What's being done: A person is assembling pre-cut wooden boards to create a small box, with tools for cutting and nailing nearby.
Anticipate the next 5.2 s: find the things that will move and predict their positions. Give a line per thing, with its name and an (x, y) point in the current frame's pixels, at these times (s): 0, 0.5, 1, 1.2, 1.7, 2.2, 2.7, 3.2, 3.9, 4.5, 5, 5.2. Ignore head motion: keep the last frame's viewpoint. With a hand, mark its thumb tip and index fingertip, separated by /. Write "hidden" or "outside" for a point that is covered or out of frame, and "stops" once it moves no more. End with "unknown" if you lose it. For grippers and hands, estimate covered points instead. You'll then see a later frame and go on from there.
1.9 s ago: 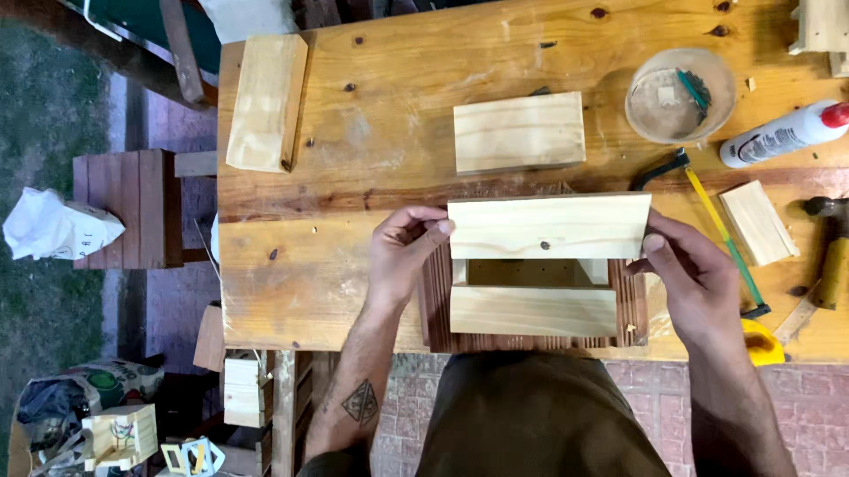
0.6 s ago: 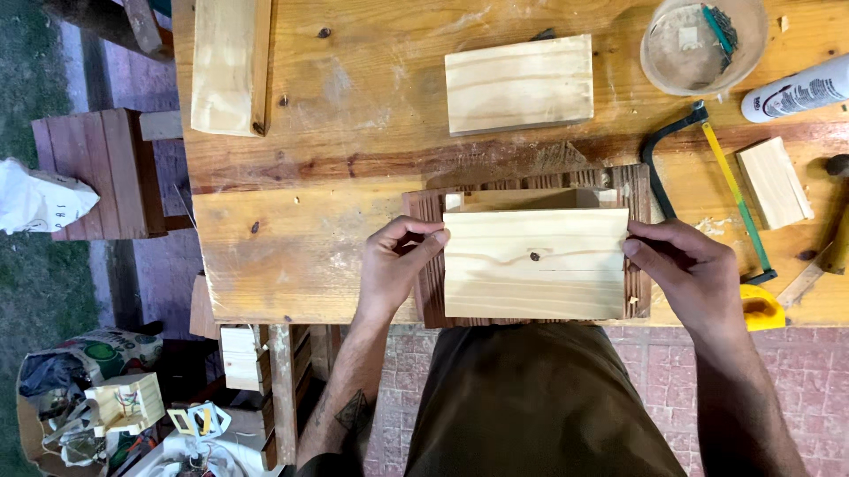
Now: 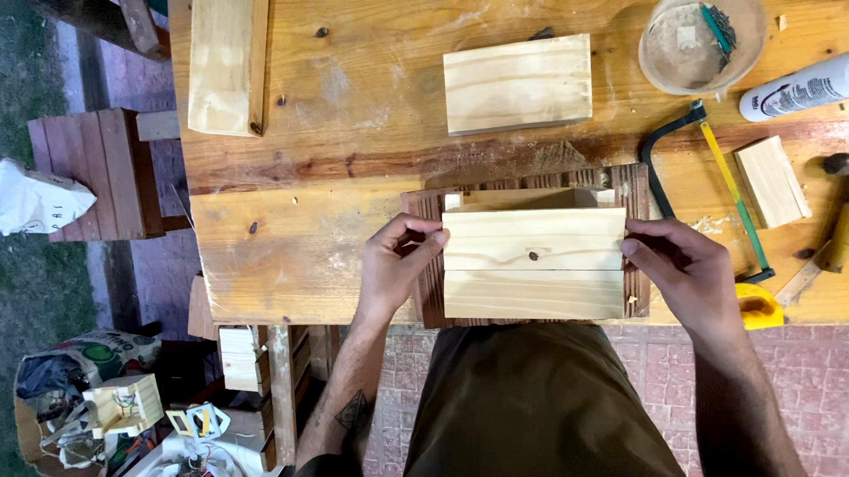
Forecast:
left hand: (443, 236)/(441, 230) (445, 238)/(439, 228) (451, 166)/(489, 201) (452, 168)/(468, 212) (461, 173)/(463, 214) (432, 197)/(443, 190) (462, 326)/(452, 222) (469, 322)/(456, 225) (460, 326)/(429, 220) (465, 325)/(432, 231) (467, 343)/(441, 224) (426, 323)/(407, 229)
right hand: (625, 247)/(626, 225) (629, 246)/(629, 224) (631, 161)/(566, 188) (621, 173)/(584, 206) (623, 168)/(591, 215) (641, 191)/(610, 185) (539, 342)/(515, 238) (533, 323)/(513, 237) (528, 343)/(513, 226) (483, 319)/(472, 246) (493, 345)/(480, 242) (525, 272)/(506, 223)

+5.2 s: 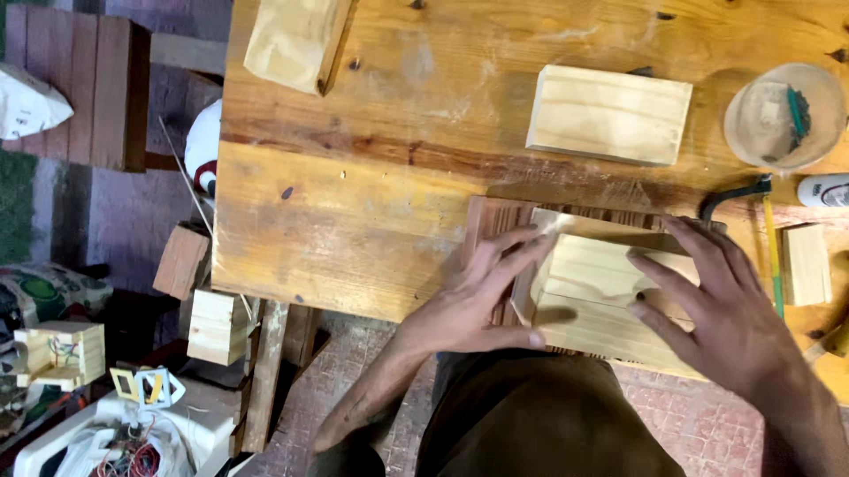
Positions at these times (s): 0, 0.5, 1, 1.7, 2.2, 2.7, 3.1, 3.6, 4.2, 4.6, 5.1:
pale wooden board with a dark knot: (637, 278) (637, 278) (641, 275) (626, 279) (623, 278) (621, 281) (627, 289) (624, 298) (631, 294) (628, 290) (637, 280)
partly assembled wooden box frame: (617, 250) (617, 250) (617, 250) (617, 250) (617, 250) (617, 250) (617, 250) (612, 261) (621, 255) (623, 251) (638, 263)
left hand: (544, 344)/(546, 241) (545, 259)/(552, 234) (650, 338)/(691, 303) (646, 327)/(678, 291) (640, 327)/(676, 292) (634, 328)/(672, 293) (546, 210)/(523, 184) (575, 269)/(529, 234) (596, 253)/(564, 229) (601, 258)/(574, 227) (538, 264)/(522, 213)
right hand: (636, 309)/(631, 255) (841, 272)/(817, 258) (720, 313)/(716, 301) (690, 333)/(684, 327) (686, 337)/(684, 335) (741, 299)/(724, 293) (737, 304)/(709, 250) (675, 325)/(657, 299) (676, 319)/(670, 289) (671, 312)/(664, 285) (792, 334)/(773, 280)

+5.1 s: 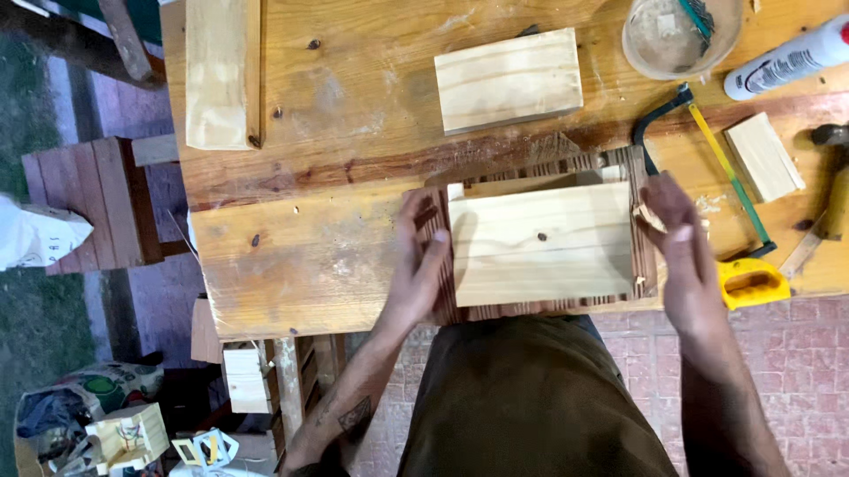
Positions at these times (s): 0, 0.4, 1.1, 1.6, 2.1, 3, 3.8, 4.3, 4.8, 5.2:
pale wooden board with a dark knot: (540, 221) (540, 218) (530, 189) (527, 183) (528, 185) (551, 226) stops
narrow plain wooden board: (544, 276) (543, 273) (533, 244) (531, 238) (531, 239) (555, 284) (543, 272) (545, 275) (546, 275) (558, 292)
partly assembled wooden box frame: (537, 205) (537, 215) (526, 191) (522, 189) (523, 189) (515, 203) (520, 209) (527, 217) (537, 206) (537, 206)
left hand: (444, 234)/(423, 193) (424, 264)/(437, 243) (467, 274)/(450, 263) (466, 271)/(449, 270) (466, 273)/(451, 269) (604, 296)/(586, 262) (618, 274)/(603, 235) (636, 282)/(610, 256) (601, 339)/(600, 283) (471, 324)/(467, 336)
right hand: (685, 226)/(669, 182) (684, 271)/(662, 230) (586, 274)/(601, 270) (580, 263)/(600, 263) (579, 262)/(594, 259) (696, 259)/(660, 208) (644, 230)/(625, 182) (637, 242)/(633, 188) (654, 242)/(645, 190) (615, 225)/(627, 172)

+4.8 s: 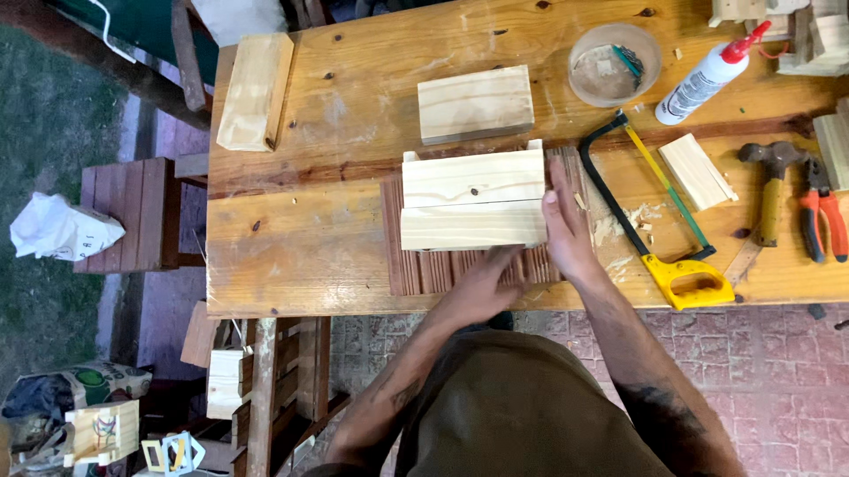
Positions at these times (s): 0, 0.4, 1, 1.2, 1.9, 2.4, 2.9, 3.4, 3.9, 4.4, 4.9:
pale wooden board with a dark knot: (474, 179) (474, 179) (491, 188) (488, 185) (484, 189) (469, 183) (479, 187) (477, 186) stops
left hand: (524, 291)/(526, 243) (408, 262)/(405, 274) (420, 259)/(410, 221) (421, 261)/(409, 222) (424, 262)/(409, 220) (419, 259)/(406, 221) (422, 259)/(408, 222) (419, 258)/(406, 220) (421, 262)/(410, 218) (420, 264)/(417, 236) (420, 257)/(412, 254)
right hand: (552, 191)/(554, 160) (513, 168)/(515, 122) (457, 169)/(469, 170) (455, 166)/(467, 170) (452, 167)/(461, 171) (434, 272)/(421, 200) (469, 250)/(434, 204) (471, 247)/(433, 204) (469, 242)/(434, 203) (468, 250)/(432, 201) (470, 250)/(432, 200)

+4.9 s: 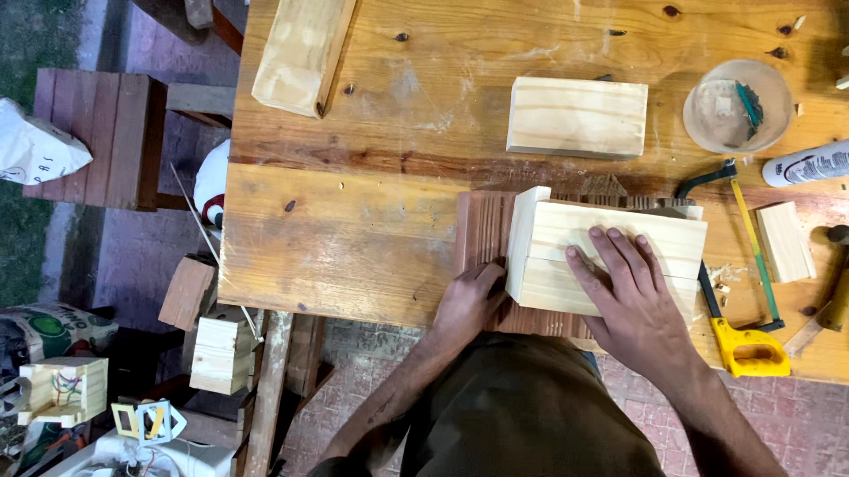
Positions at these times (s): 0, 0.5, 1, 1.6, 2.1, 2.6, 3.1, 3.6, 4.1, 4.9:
pale wooden board with a dark knot: (617, 240) (618, 241) (620, 242) (616, 239) (616, 237) (613, 237) (629, 241) (629, 241) (617, 243) (670, 246)
narrow plain wooden board: (606, 290) (608, 290) (610, 295) (607, 293) (608, 291) (609, 293) (609, 293) (609, 293) (609, 293) (588, 309)
left hand: (503, 289)/(497, 285) (490, 273)/(500, 258) (544, 248)/(535, 216) (537, 244)/(530, 221) (537, 243)/(525, 218) (533, 239)/(528, 223) (494, 259)/(522, 230) (597, 251)/(623, 209) (619, 355)/(610, 371) (561, 299)/(550, 270)
right hand: (590, 310)/(569, 253) (573, 337)/(589, 247) (701, 280)/(702, 265) (693, 276)/(693, 263) (697, 277)/(696, 267) (684, 262)/(684, 261) (761, 257)/(714, 272) (631, 299)/(635, 250) (605, 220)/(585, 205) (687, 226)/(647, 206)

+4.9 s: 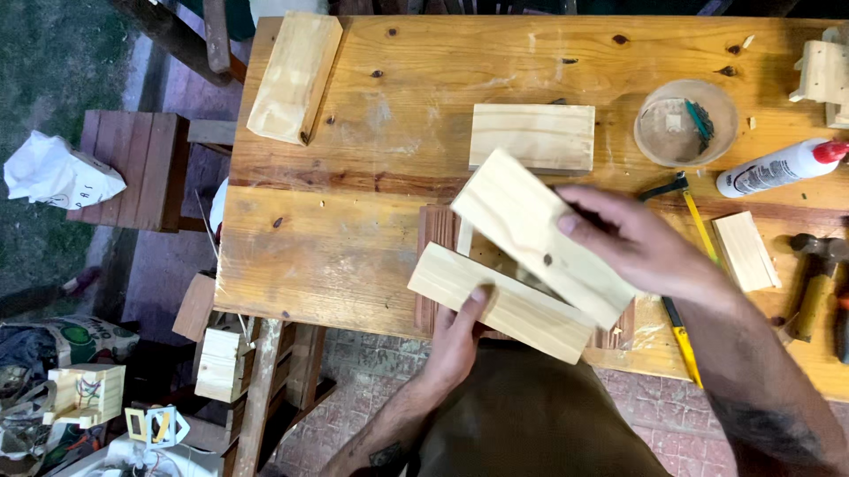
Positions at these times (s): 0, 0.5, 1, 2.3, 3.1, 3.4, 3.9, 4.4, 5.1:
pale wooden board with a dark knot: (544, 240) (495, 274) (515, 280) (546, 250) (560, 250) (558, 251) (562, 252) (566, 257) (538, 242)
narrow plain wooden board: (501, 303) (487, 302) (495, 298) (479, 261) (498, 257) (496, 258) (497, 258) (497, 261) (478, 263)
left hand: (481, 295)/(484, 272) (493, 295)/(490, 266) (520, 303)/(512, 268) (518, 229)/(497, 225) (530, 225)/(507, 222) (529, 222)/(505, 218) (536, 223)/(512, 227) (541, 245)/(527, 239) (506, 222)/(467, 209)
right hand: (559, 223)/(536, 208) (506, 296)/(485, 234) (509, 330)/(499, 233) (526, 276)/(554, 220) (517, 274)/(555, 213) (518, 276)/(553, 213) (525, 276)/(562, 209) (529, 290)/(561, 228) (556, 306)/(567, 238)

